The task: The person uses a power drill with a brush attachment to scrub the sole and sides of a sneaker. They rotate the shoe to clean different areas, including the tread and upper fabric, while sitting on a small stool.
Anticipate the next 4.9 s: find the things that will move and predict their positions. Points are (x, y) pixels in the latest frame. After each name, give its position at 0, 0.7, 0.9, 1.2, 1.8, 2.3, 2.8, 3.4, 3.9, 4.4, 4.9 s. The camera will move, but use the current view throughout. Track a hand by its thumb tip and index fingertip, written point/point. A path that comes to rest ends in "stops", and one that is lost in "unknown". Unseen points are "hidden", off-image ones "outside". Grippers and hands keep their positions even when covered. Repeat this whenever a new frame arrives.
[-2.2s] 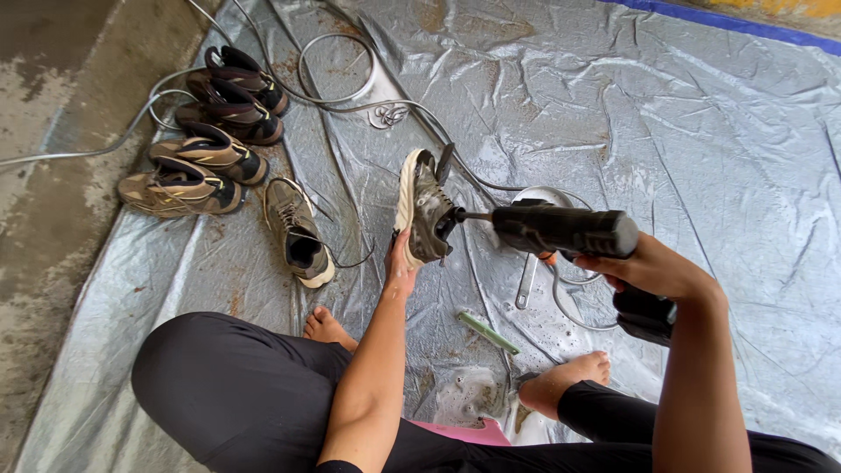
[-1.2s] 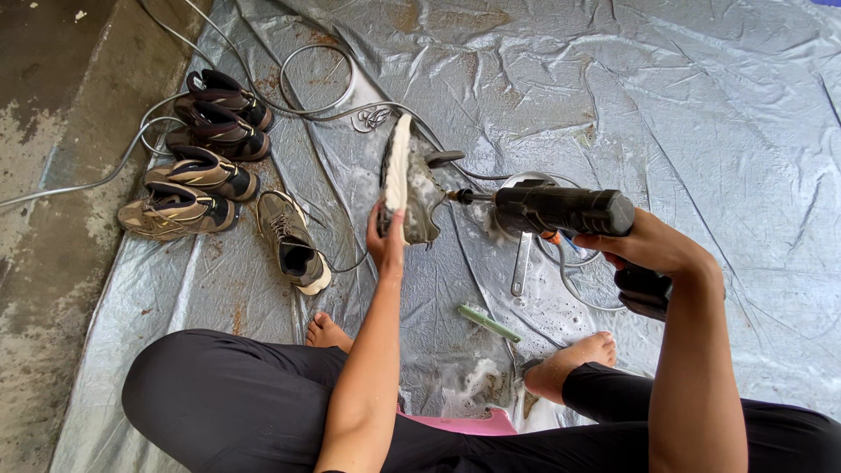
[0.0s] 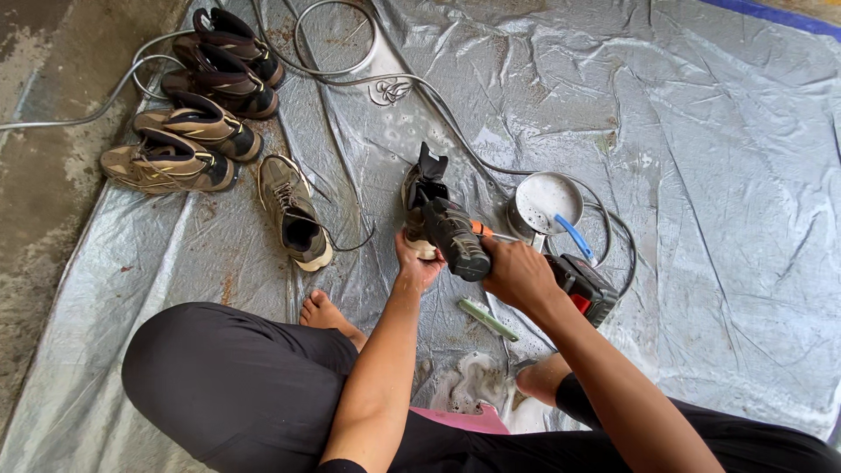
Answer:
black drill-style cordless pressure washer: (460, 242) (457, 247) (458, 249) (472, 256) (507, 255) (545, 247) (574, 249) (585, 248) (594, 246) (590, 255) (586, 255)
right hand: (490, 280)/(485, 264) (483, 290)/(484, 275) (483, 290)/(484, 278) (501, 297)/(497, 283) (536, 293)/(547, 286) (575, 286)/(599, 279) (605, 288)/(628, 286) (617, 290)/(634, 291) (626, 291)/(633, 286) (622, 296)/(629, 292) (618, 295)/(626, 292)

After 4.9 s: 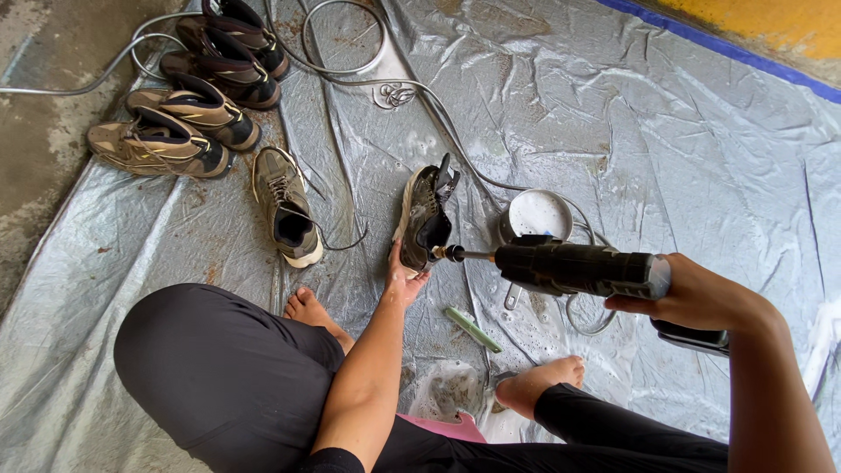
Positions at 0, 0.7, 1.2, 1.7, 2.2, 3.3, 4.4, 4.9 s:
black drill-style cordless pressure washer: (582, 269) (586, 262) (581, 274) (582, 272) (565, 251) (521, 231) (604, 250) (537, 231)
left hand: (397, 241)/(414, 251) (401, 240)/(419, 250) (401, 240)/(419, 249) (398, 240)/(419, 248) (400, 238)/(419, 243) (412, 224)/(418, 244) (430, 217)/(391, 203) (423, 217)/(382, 217)
right hand: (610, 310)/(618, 308) (611, 305)/(624, 303) (608, 315)/(617, 312) (609, 313)/(616, 309) (587, 292)/(609, 292) (540, 261)/(547, 250) (612, 292)/(626, 291) (552, 272)/(559, 265)

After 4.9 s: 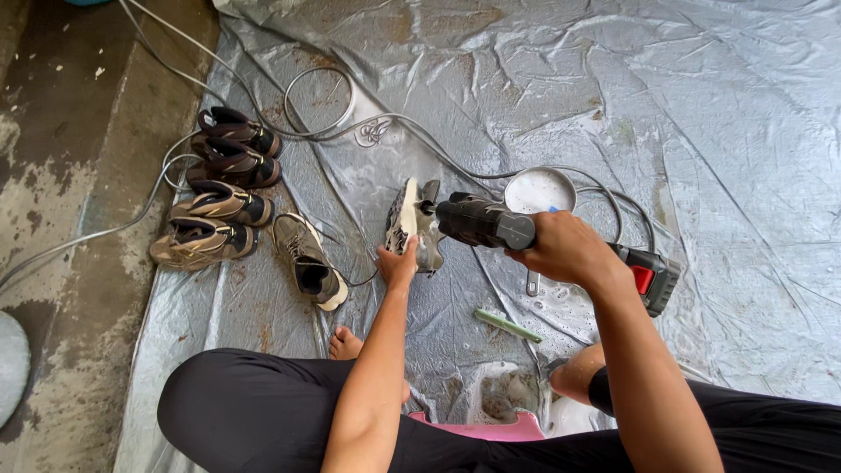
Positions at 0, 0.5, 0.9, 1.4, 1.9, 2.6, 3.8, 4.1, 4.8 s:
olive sneaker with cream sole: (411, 225) (415, 237) (414, 233) (413, 238) (414, 237) (403, 230) (415, 216) (413, 212) (414, 195)
black drill-style cordless pressure washer: (489, 223) (493, 228) (511, 232) (511, 241) (520, 243) (517, 247) (513, 234) (523, 228) (527, 246)
left hand: (416, 236)/(384, 247) (417, 250)/(400, 271) (410, 256)/(401, 281) (412, 263)/(411, 275) (413, 261)/(397, 289) (385, 253)/(381, 274) (438, 243)/(390, 232) (435, 228)/(390, 212) (409, 206)/(394, 165)
right hand: (511, 258)/(524, 248) (513, 263)/(530, 252) (540, 269)/(555, 258) (547, 276)/(564, 271) (556, 278)/(574, 270) (552, 283)/(578, 278) (565, 267)/(568, 268) (550, 263)/(585, 267) (516, 266)/(537, 280)

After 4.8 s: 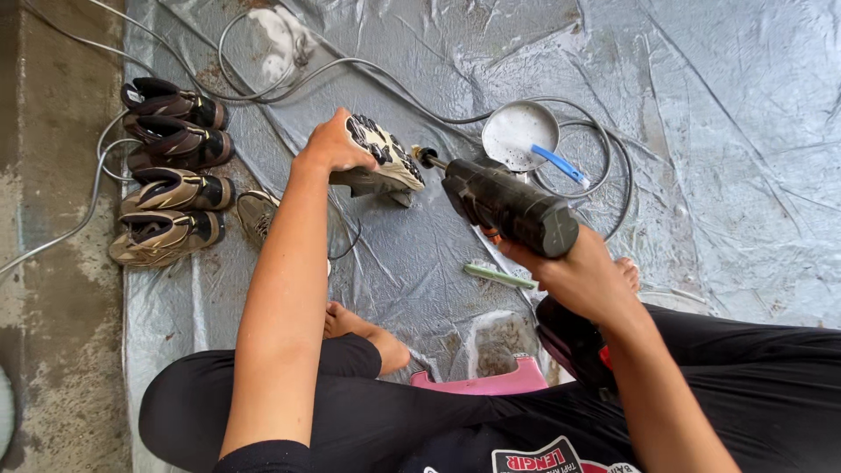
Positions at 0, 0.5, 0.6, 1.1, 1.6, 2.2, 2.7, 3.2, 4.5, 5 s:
olive sneaker with cream sole: (380, 158) (375, 181) (375, 184) (382, 193) (405, 194) (409, 172) (407, 160) (410, 166) (412, 160) (418, 163)
black drill-style cordless pressure washer: (509, 210) (537, 145) (534, 153) (534, 161) (548, 203) (524, 234) (508, 248) (477, 207) (455, 177) (445, 164)
left hand: (376, 171)/(352, 125) (354, 213)/(327, 157) (355, 215)/(329, 162) (374, 234)/(343, 206) (428, 248)/(378, 226) (428, 223)/(381, 198) (436, 204)/(382, 188) (439, 215)/(388, 187) (440, 215)/(399, 189) (387, 197)/(420, 199)
right hand: (499, 236)/(523, 246) (541, 184)/(555, 189) (540, 195)/(565, 202) (547, 206)/(556, 189) (576, 244)/(592, 236) (567, 269)/(580, 266) (516, 310)/(567, 280) (529, 249)/(522, 224) (505, 214)/(495, 196) (502, 193)/(493, 180)

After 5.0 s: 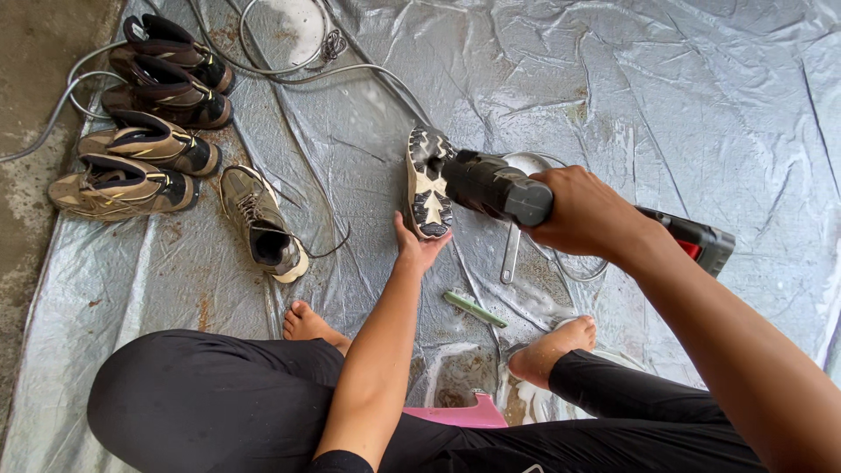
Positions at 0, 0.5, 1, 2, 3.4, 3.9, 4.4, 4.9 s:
olive sneaker with cream sole: (428, 183) (402, 185) (401, 193) (416, 180) (428, 190) (427, 193) (429, 213) (429, 214)
black drill-style cordless pressure washer: (497, 191) (538, 227) (534, 243) (564, 287) (573, 330) (560, 304) (548, 294) (540, 283)
left hand: (393, 207)/(419, 216) (413, 205)/(405, 215) (410, 228)/(383, 221) (409, 194)/(384, 182) (435, 246)/(406, 207) (411, 199)/(415, 217) (451, 261)/(448, 271) (448, 254)/(413, 234)
right hand: (547, 230)/(537, 216) (553, 269)/(580, 270) (558, 284)/(575, 281) (614, 338)/(618, 337) (622, 377)/(627, 379) (611, 351)/(613, 342) (595, 328)/(593, 331) (591, 320)/(585, 320)

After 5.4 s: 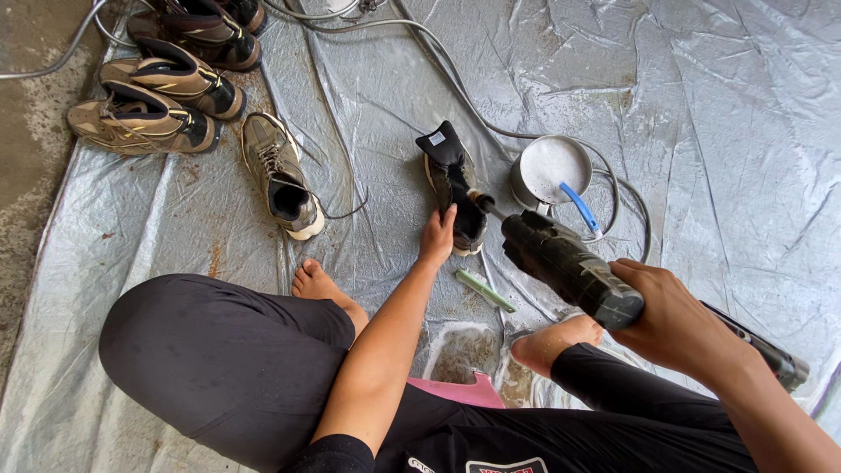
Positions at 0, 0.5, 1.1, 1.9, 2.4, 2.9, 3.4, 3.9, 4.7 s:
olive sneaker with cream sole: (453, 188) (453, 189) (447, 179) (442, 184) (437, 178) (450, 169) (464, 150) (415, 148) (419, 171)
black drill-style cordless pressure washer: (569, 268) (558, 278) (503, 250) (545, 274) (669, 241) (754, 225) (744, 228) (644, 264) (648, 168)
left hand: (453, 206)/(452, 213) (442, 208)/(447, 222) (428, 190)/(432, 204) (462, 241)/(413, 208) (430, 201)/(430, 200) (396, 211)/(446, 205) (410, 191)/(457, 188) (381, 174)/(402, 162) (389, 200)/(410, 188)
right hand: (615, 316)/(619, 311) (601, 322)/(606, 315) (550, 302)/(539, 274) (595, 326)/(583, 306) (666, 294)/(675, 267) (723, 273)/(732, 269) (718, 276)/(730, 281) (660, 321)/(680, 313) (646, 208)/(660, 218)

